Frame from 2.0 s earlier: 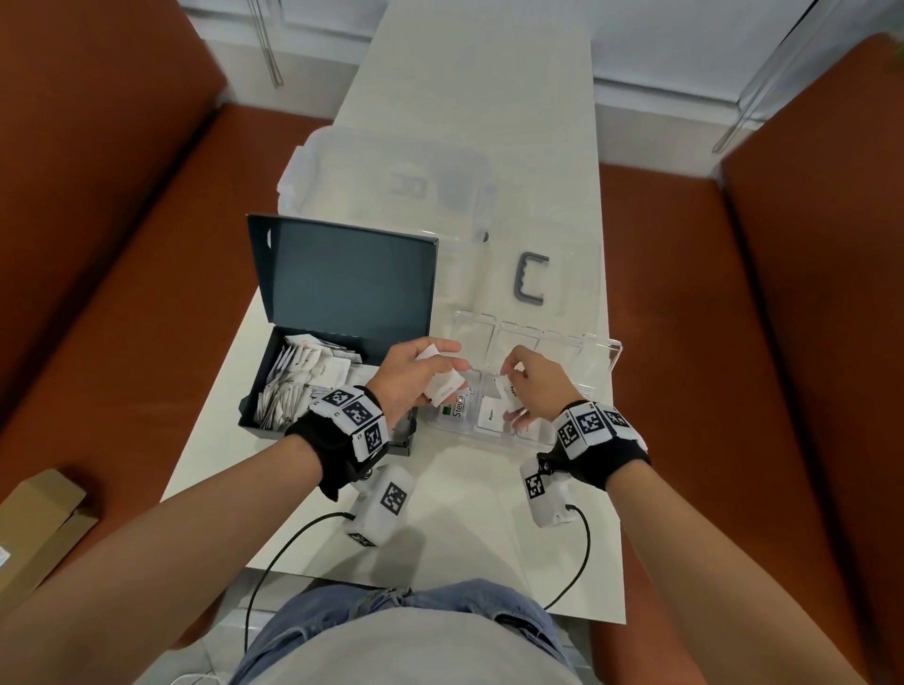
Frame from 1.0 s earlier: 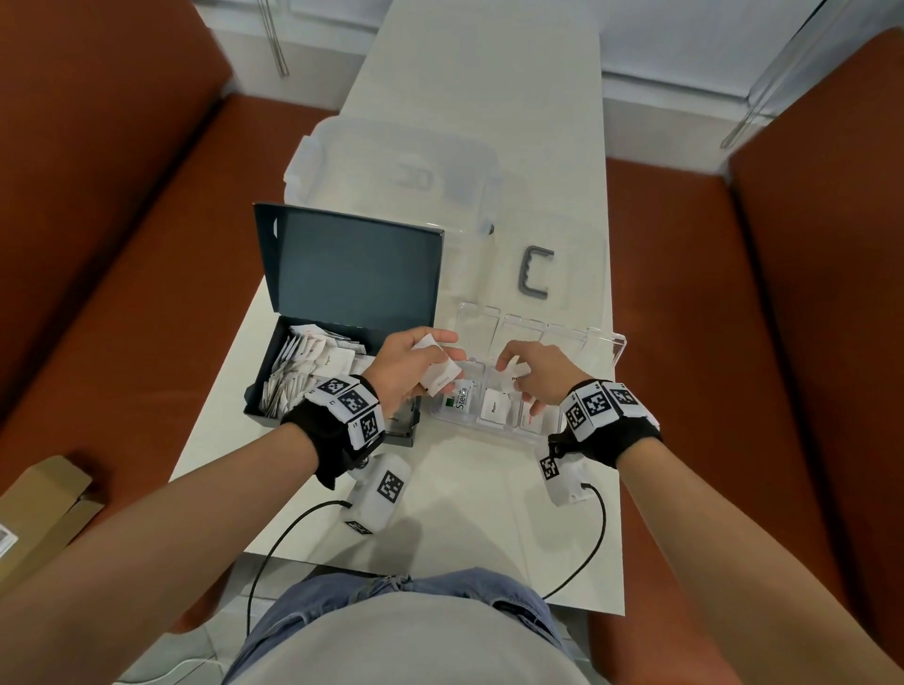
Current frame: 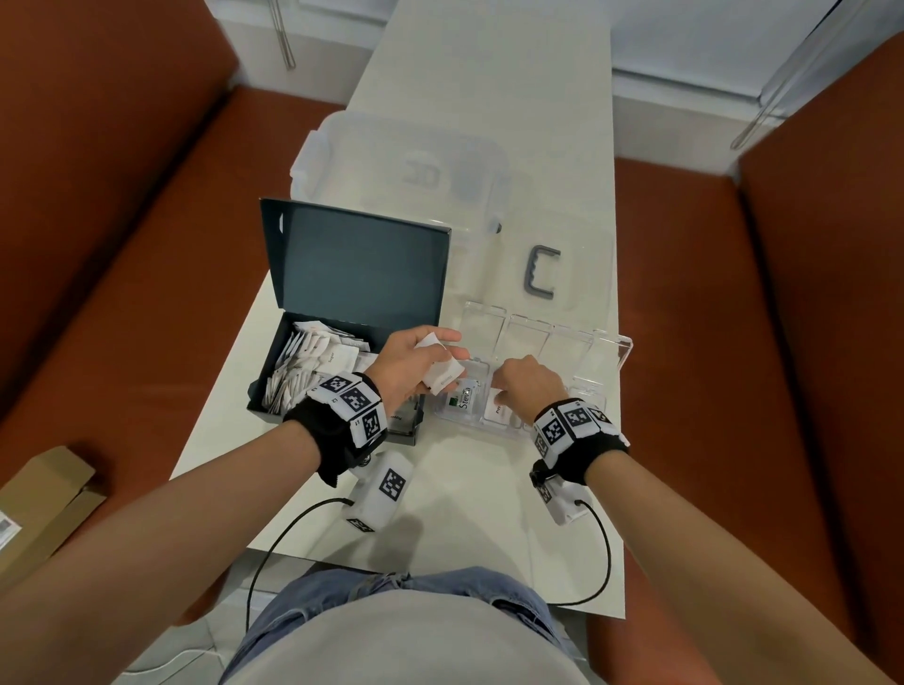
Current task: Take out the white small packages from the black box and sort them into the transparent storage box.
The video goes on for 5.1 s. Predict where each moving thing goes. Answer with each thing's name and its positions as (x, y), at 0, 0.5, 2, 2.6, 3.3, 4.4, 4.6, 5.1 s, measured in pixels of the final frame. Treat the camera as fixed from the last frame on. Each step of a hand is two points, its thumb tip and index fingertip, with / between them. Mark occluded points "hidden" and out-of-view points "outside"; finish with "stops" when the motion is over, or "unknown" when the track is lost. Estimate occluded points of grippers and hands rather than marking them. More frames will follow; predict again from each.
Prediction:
white packet with red print: (441, 366) (455, 360) (578, 418) (571, 426) hidden hidden hidden hidden
left hand: (447, 357)/(457, 342) (443, 365)/(466, 336) (534, 394)/(539, 387) (525, 397)/(532, 389) (418, 347)/(427, 343) (321, 364)/(320, 339) (328, 367)/(309, 329) (320, 359)/(325, 338)
right hand: (500, 393)/(498, 383) (505, 355)/(496, 352) (606, 406)/(590, 405) (570, 422)/(573, 407) (456, 332)/(450, 327) (349, 366)/(350, 363) (331, 372)/(339, 349) (346, 368)/(329, 360)

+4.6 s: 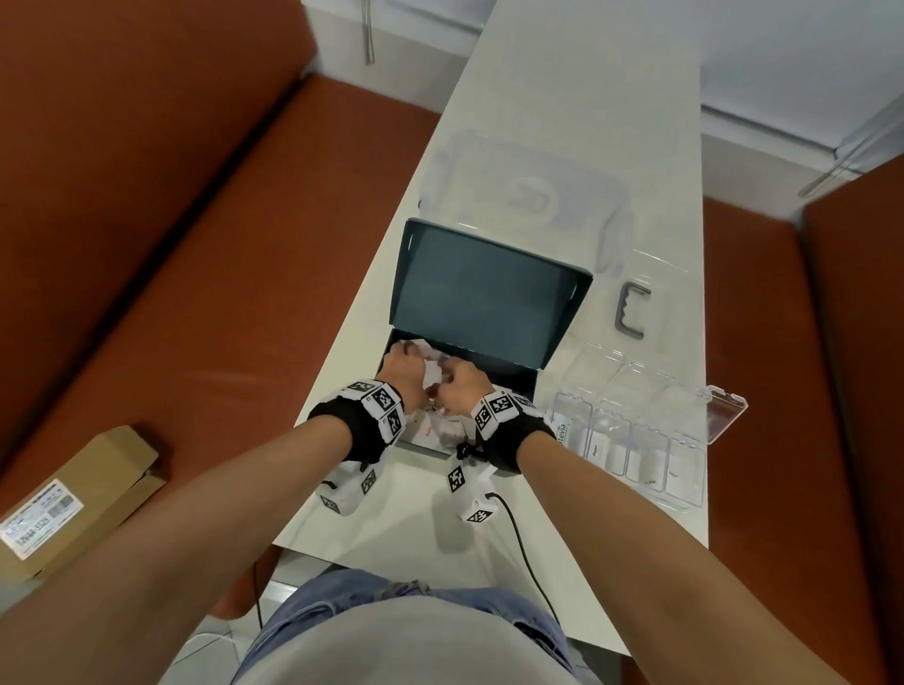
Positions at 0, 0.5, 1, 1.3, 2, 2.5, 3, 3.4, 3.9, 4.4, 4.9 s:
bunch of white sweetener packets: (431, 371) (436, 371) (453, 352) (488, 327) (542, 367) (548, 372) (510, 370) (507, 379) stops
white and green Stevia packet: hidden hidden hidden hidden hidden (603, 379) (625, 395) (597, 403) (570, 438) (565, 427) (559, 429)
left hand: (431, 389)/(411, 346) (423, 380)/(426, 358) (434, 344)/(435, 346) (470, 325)/(478, 321) (550, 355)/(564, 350) (583, 373)/(578, 354) (537, 374)/(536, 357) (536, 384)/(532, 365) stops
right hand: (433, 394)/(435, 369) (452, 393)/(435, 383) (505, 386)/(489, 375) (522, 344)/(513, 335) (548, 358)/(545, 340) (593, 351)/(595, 352) (626, 371)/(624, 378) (602, 413)/(599, 381) (577, 418)/(554, 412) (579, 411)/(561, 388) (562, 429)/(555, 428)

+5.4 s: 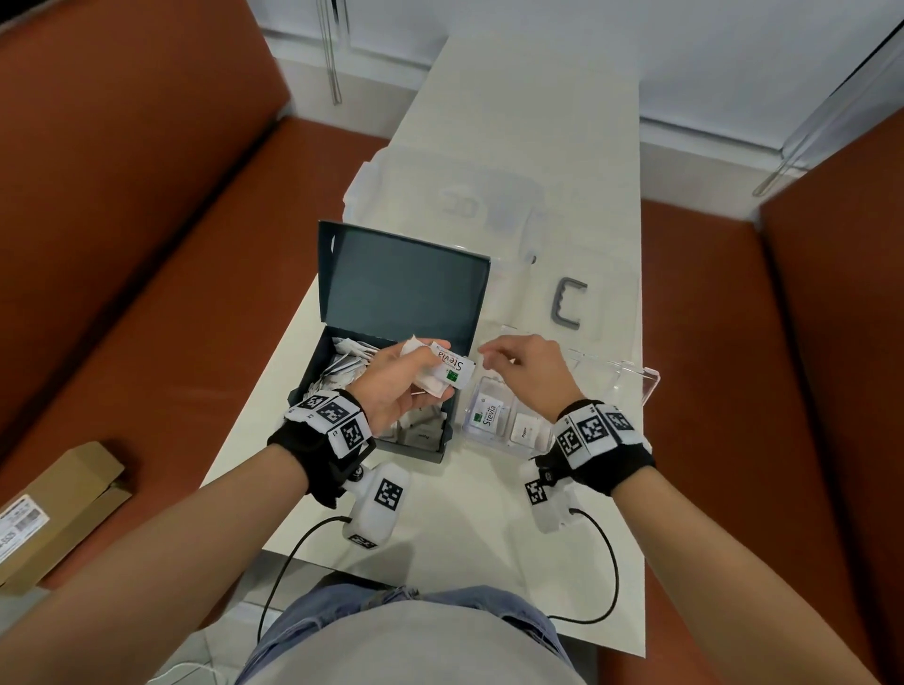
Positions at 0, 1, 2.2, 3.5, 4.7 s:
bunch of white sweetener packets: (425, 366) (430, 369) (432, 376) (536, 391) (526, 403)
white and green Stevia packet: (453, 369) (487, 405) (483, 411) hidden hidden
small white packet: hidden hidden hidden (591, 376) (605, 451)
left hand: (442, 362)/(451, 348) (454, 375)/(450, 358) (451, 359)/(453, 360) (563, 395)/(557, 382) (549, 410)/(547, 398)
right hand: (488, 350)/(477, 350) (512, 392)/(494, 389) (488, 405)/(487, 393) (604, 374)/(604, 366) (597, 459)/(596, 433)

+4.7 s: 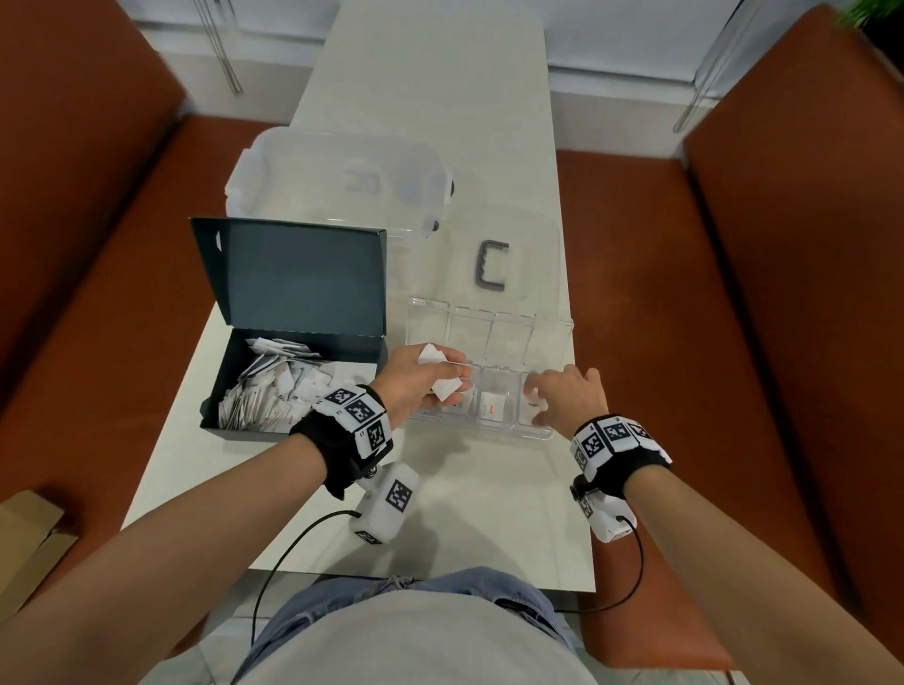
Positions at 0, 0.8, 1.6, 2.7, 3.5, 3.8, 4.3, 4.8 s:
bunch of white sweetener packets: (441, 371) (451, 354) (421, 358) (412, 358) (451, 367) (457, 364) (446, 360) (446, 352)
white packet with red print: hidden (473, 351) (494, 388) (489, 403) stops
left hand: (463, 375)/(462, 363) (462, 371)/(468, 349) (444, 369)/(444, 357) (434, 369)/(433, 357) (457, 387)/(461, 362) (451, 373)/(449, 356) (440, 349)/(443, 354) (435, 360)/(438, 340)
right hand: (530, 414)/(526, 390) (484, 347)/(467, 337) (513, 373)/(501, 373) (505, 388)/(495, 386) (466, 354)/(462, 347) (465, 358)/(467, 346) (452, 355)/(458, 350) (461, 339)/(444, 323)

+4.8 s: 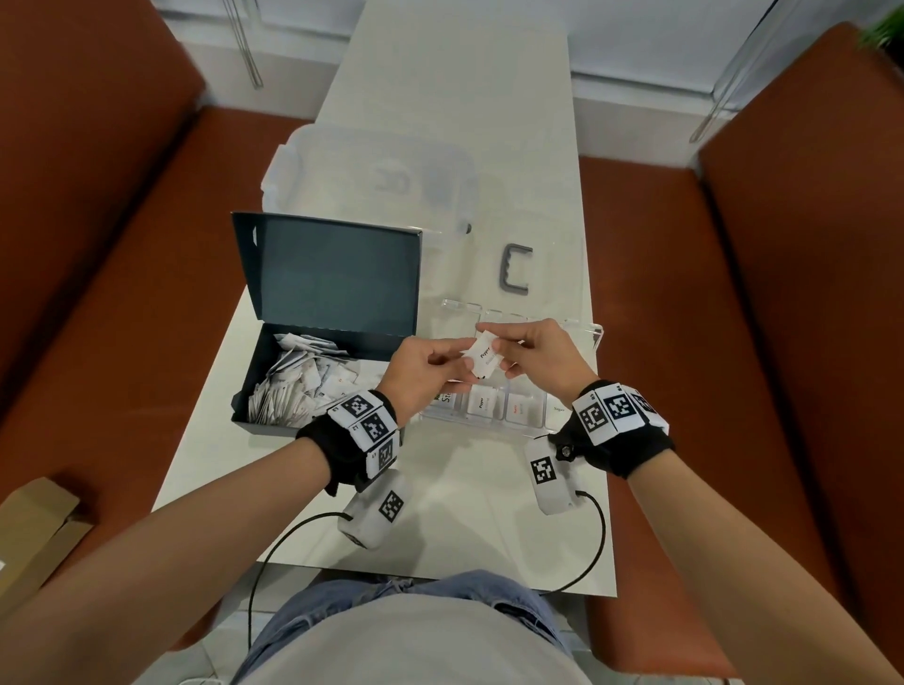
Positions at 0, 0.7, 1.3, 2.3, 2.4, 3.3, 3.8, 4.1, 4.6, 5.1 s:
bunch of white sweetener packets: (483, 354) (483, 396) (481, 398) (472, 398) hidden hidden hidden hidden hidden hidden
stack of small white packets: hidden hidden hidden hidden hidden hidden (340, 396) (339, 385) (333, 327) (367, 296)
left hand: (470, 363)/(472, 342) (440, 366)/(449, 359) (432, 369)/(445, 366) (339, 344)/(348, 345) (321, 354)/(329, 354) (326, 422)/(333, 407) (331, 397)/(334, 394) (329, 389)/(331, 378) (335, 309)/(329, 306) (360, 282)/(391, 288)
right hand: (496, 342)/(479, 326) (493, 379)/(482, 375) (483, 406)/(480, 378) (431, 332)/(419, 331) (397, 354)/(386, 348) (349, 429)/(347, 409) (360, 407)/(355, 403) (359, 390)/(356, 386) (353, 323)/(355, 298) (380, 306)/(384, 299)

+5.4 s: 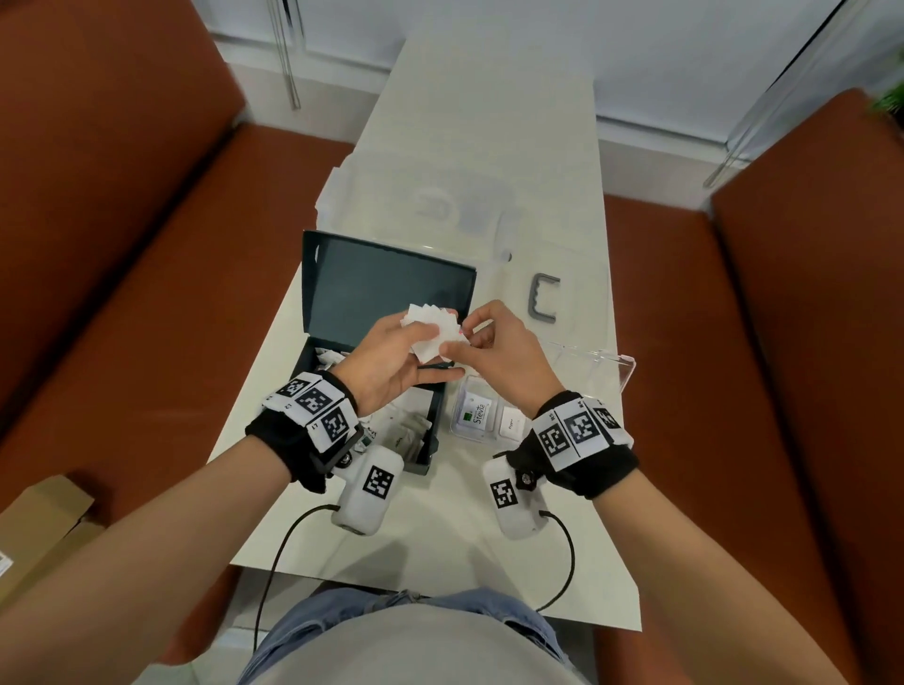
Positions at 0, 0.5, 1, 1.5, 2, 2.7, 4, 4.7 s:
stack of small white packets: (432, 331) (449, 347) (452, 350) (463, 349) (487, 356) (504, 375) (490, 372) (503, 367)
white packet with red print: hidden hidden hidden hidden (510, 360) (557, 423) (555, 434) (555, 434)
left hand: (437, 331)/(457, 321) (441, 352)/(460, 337) (465, 354)/(459, 340) (468, 352)/(464, 335) (500, 361)/(494, 343) (522, 384)/(516, 367) (502, 364)/(504, 362) (493, 366)/(505, 357)
right hand: (446, 342)/(467, 327) (481, 349)/(482, 342) (481, 355)/(484, 349) (493, 350)/(495, 346) (510, 347)/(513, 344) (563, 416)/(550, 410) (568, 388)/(549, 384) (524, 359)/(530, 354)

